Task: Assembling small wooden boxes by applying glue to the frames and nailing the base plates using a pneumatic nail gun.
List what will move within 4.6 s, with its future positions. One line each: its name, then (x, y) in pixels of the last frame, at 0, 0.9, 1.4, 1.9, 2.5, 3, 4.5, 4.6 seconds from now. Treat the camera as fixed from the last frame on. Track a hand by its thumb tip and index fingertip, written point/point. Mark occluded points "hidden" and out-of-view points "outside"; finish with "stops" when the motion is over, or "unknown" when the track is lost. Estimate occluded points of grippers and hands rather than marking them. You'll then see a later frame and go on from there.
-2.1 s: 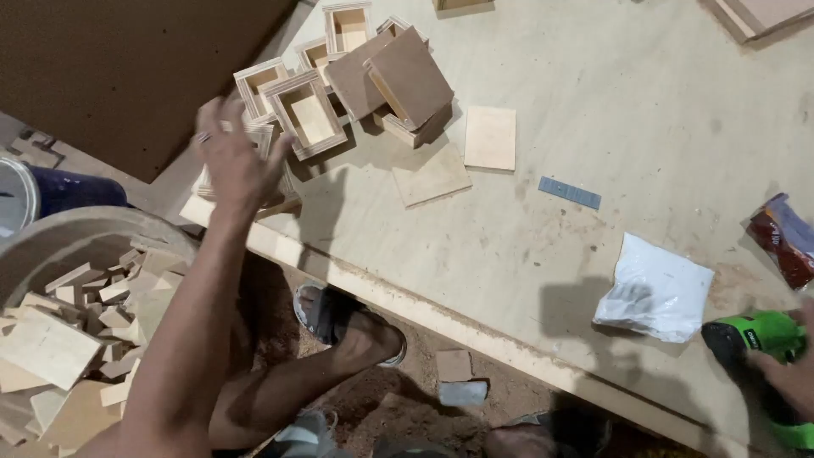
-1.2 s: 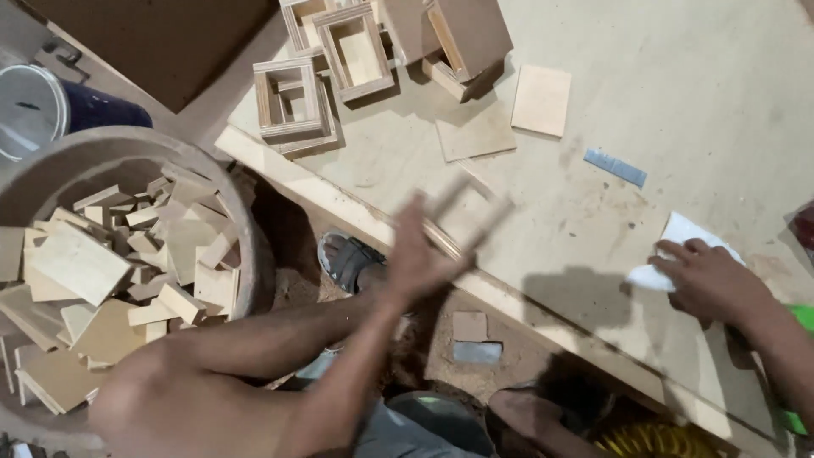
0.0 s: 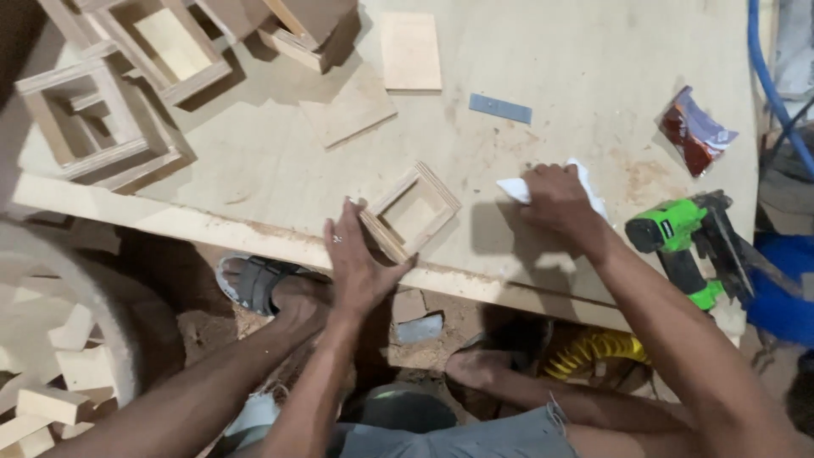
small plywood box frame: (411, 212) (423, 223) (420, 222) (384, 233) (365, 257) (363, 258) (373, 301) (381, 304)
white plastic glue bag: (557, 191) (495, 241) (503, 236) (512, 229) (463, 299) (481, 276) (486, 244) (473, 246)
left hand: (420, 259)/(348, 196) (435, 269)/(393, 208) (430, 271)/(390, 207) (386, 258)/(307, 196) (324, 233)/(334, 187) (302, 224)/(339, 218) (355, 232)/(380, 265) (371, 233)/(393, 266)
right hand: (524, 208)/(529, 185) (465, 270)/(473, 261) (465, 246)/(482, 244) (481, 228)/(496, 219) (436, 324)/(447, 308) (449, 285)/(469, 277) (452, 257)/(478, 247) (431, 264)/(465, 250)

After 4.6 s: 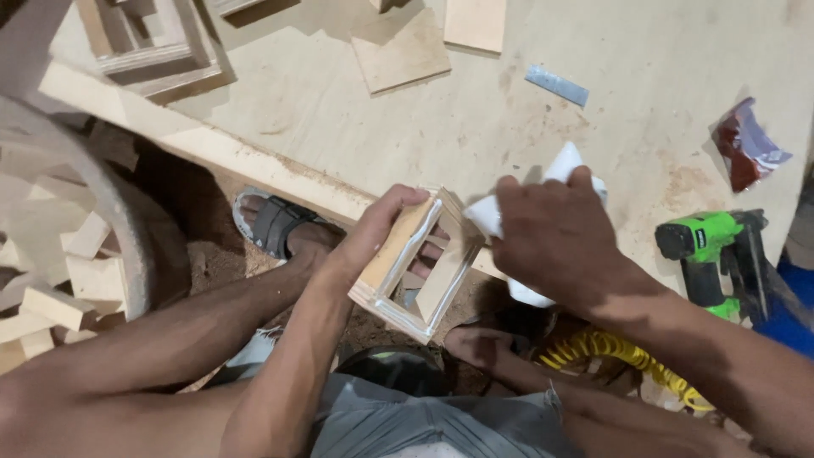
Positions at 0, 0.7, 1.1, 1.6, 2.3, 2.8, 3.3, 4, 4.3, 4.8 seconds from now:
small plywood box frame: (418, 265) (419, 254) (436, 172) (423, 165) (446, 181) (455, 201) (452, 199) (440, 207) stops
pale rectangular wooden base plate: (476, 23) (476, 23) (476, 23) (476, 23) (518, 66) (456, 180) (458, 182) (454, 196) stops
white plastic glue bag: (537, 216) (543, 225) (632, 172) (661, 171) stops
left hand: (424, 190)/(437, 228) (416, 189)/(441, 216) (436, 119)/(452, 141) (322, 64)/(293, 36) (415, 220)/(405, 107) (428, 225)/(440, 139) (433, 235)/(444, 132) (428, 232)/(449, 167) (437, 237)/(450, 168) (430, 238)/(447, 169)
right hand: (479, 232)/(514, 225) (488, 229)/(523, 232) (604, 140)/(648, 147) (535, 74)/(581, 54) (513, 115)/(567, 47) (478, 222)/(476, 142) (474, 234)/(479, 145) (446, 240)/(496, 159) stops

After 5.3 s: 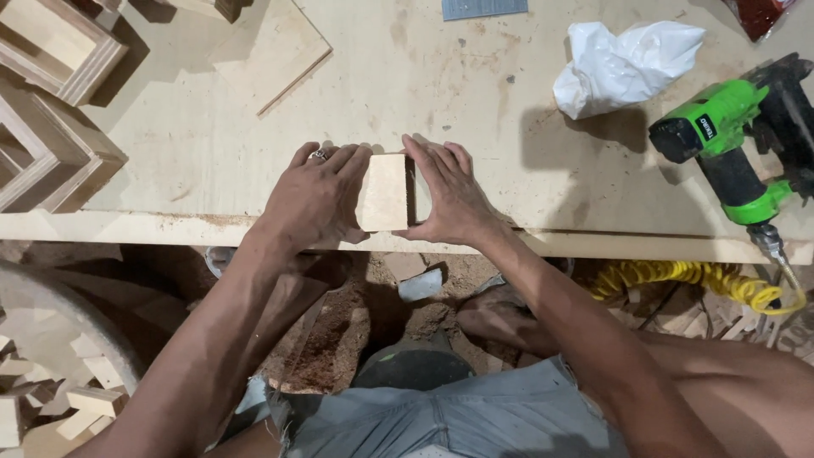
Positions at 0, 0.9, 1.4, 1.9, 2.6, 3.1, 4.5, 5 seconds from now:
small plywood box frame: (379, 201) (363, 205) (381, 192) (378, 193) (354, 202) (376, 200) (392, 194) (395, 197)
pale rectangular wooden base plate: (380, 192) (355, 200) (364, 188) (360, 189) (345, 196) (382, 191) (389, 189) (392, 191)
green and black pneumatic nail gun: (735, 142) (735, 142) (735, 142) (735, 142) (733, 136) (738, 132) (465, 115) (464, 180)
left hand: (366, 242)/(363, 160) (297, 173)/(265, 108) (334, 201)/(339, 206) (324, 205)/(331, 216) (347, 246)/(287, 154) (378, 229)/(366, 155) (381, 235)/(369, 162) (379, 230)/(369, 169)
right hand: (398, 234)/(405, 137) (384, 231)/(407, 184) (402, 192)/(404, 198) (400, 192)/(406, 193) (675, 212)/(744, 145) (716, 181)/(778, 135) (478, 158)/(501, 166) (491, 223)/(514, 214)

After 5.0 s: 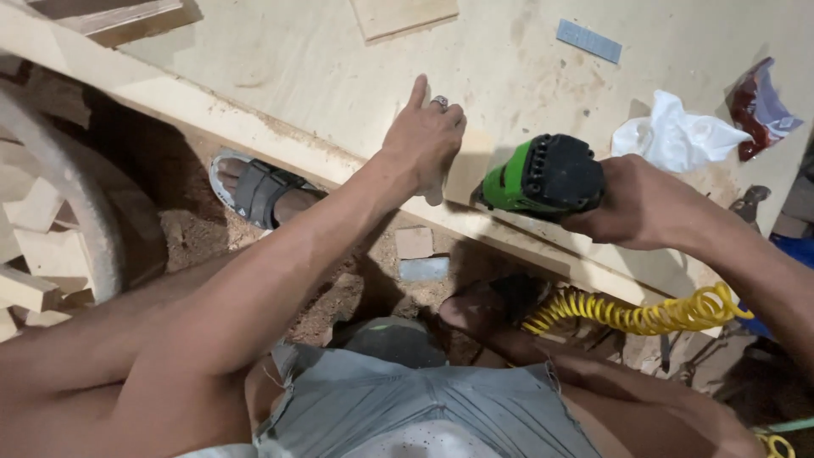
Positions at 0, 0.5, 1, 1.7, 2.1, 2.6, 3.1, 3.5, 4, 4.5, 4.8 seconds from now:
small plywood box frame: (453, 176) (456, 174) (455, 172) (459, 177) (456, 171) (454, 170) (448, 172) (450, 170) (459, 157) (425, 158) (470, 143)
pale rectangular wooden base plate: (463, 168) (464, 167) (463, 166) (459, 179) (460, 174) (456, 176) (450, 178) (452, 175) (467, 153) (430, 153) (475, 139)
green and black pneumatic nail gun: (544, 181) (552, 161) (553, 162) (617, 191) (583, 165) (578, 157) (566, 189) (543, 197) (588, 181) (604, 148) (613, 116)
left hand: (439, 200)/(449, 140) (441, 211)/(450, 135) (444, 208)/(448, 141) (439, 168)/(478, 131) (435, 168)/(473, 136) (429, 203)/(457, 152) (432, 210)/(441, 159) (434, 208)/(455, 145) (453, 142)/(452, 123) (433, 214)/(417, 106) (442, 208)/(493, 62)
right hand: (571, 225)/(603, 222) (579, 207)/(599, 200) (574, 201)/(587, 201) (596, 230)/(599, 209) (563, 202)/(582, 204) (556, 208)/(553, 193) (540, 234)/(529, 207) (537, 246)/(534, 221) (569, 227)/(570, 217) (590, 200)/(600, 186) (558, 148)/(591, 166)

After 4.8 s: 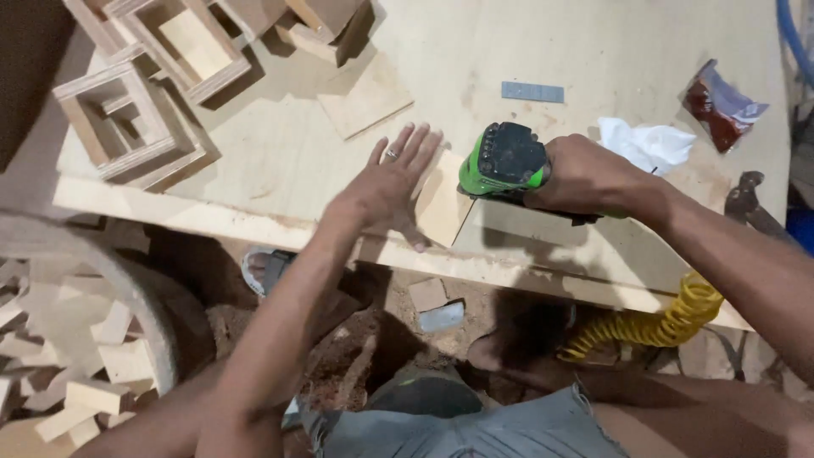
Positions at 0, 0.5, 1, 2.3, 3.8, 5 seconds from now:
small plywood box frame: (435, 201) (444, 215) (447, 222) (460, 217) (452, 222) (443, 206)
pale rectangular wooden base plate: (439, 197) (443, 213) (443, 222) (456, 212) (447, 222) (432, 194)
green and black pneumatic nail gun: (511, 165) (537, 159) (534, 165) (614, 189) (550, 183) (522, 216)
left hand: (424, 259)/(438, 135) (540, 186)/(548, 119) (534, 195)/(544, 135) (456, 171)/(420, 131) (509, 197)/(555, 132) (483, 230)/(510, 187)
right hand: (505, 190)/(542, 197) (543, 198)/(550, 199) (539, 211)/(547, 201) (589, 213)/(646, 253) (526, 220)/(543, 230) (499, 256)/(523, 264)

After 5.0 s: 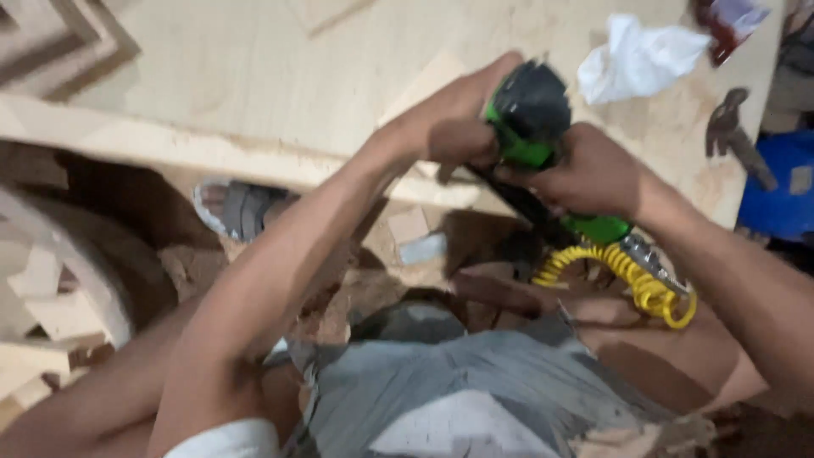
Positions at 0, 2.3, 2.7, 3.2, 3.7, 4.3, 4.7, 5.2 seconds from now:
small plywood box frame: (435, 121) outside outside outside hidden hidden hidden hidden
small plywood box frame: (38, 32) outside (329, 86) (408, 95) (403, 98) (416, 152) (442, 152) (455, 157)
white plastic glue bag: (640, 59) (640, 59) (612, 28) (542, 26) (525, 101) (543, 185) (571, 200) (572, 205)
green and black pneumatic nail gun: (532, 130) (672, 166) stops
left hand: (493, 145)/(523, 92) (67, 2)/outside (312, 117)/(217, 77) (421, 146)/(350, 109) (418, 159)/(335, 109) (343, 109)/(377, 74) (375, 67)/(441, 102) (415, 74)/(445, 89)
right hand: (503, 177)/(526, 186) (618, 122)/(679, 28) (597, 72)/outside (514, 76)/(538, 36) (490, 124)/(506, 63) (502, 193)/(500, 140) (528, 218)/(518, 182) (524, 232)/(519, 206)

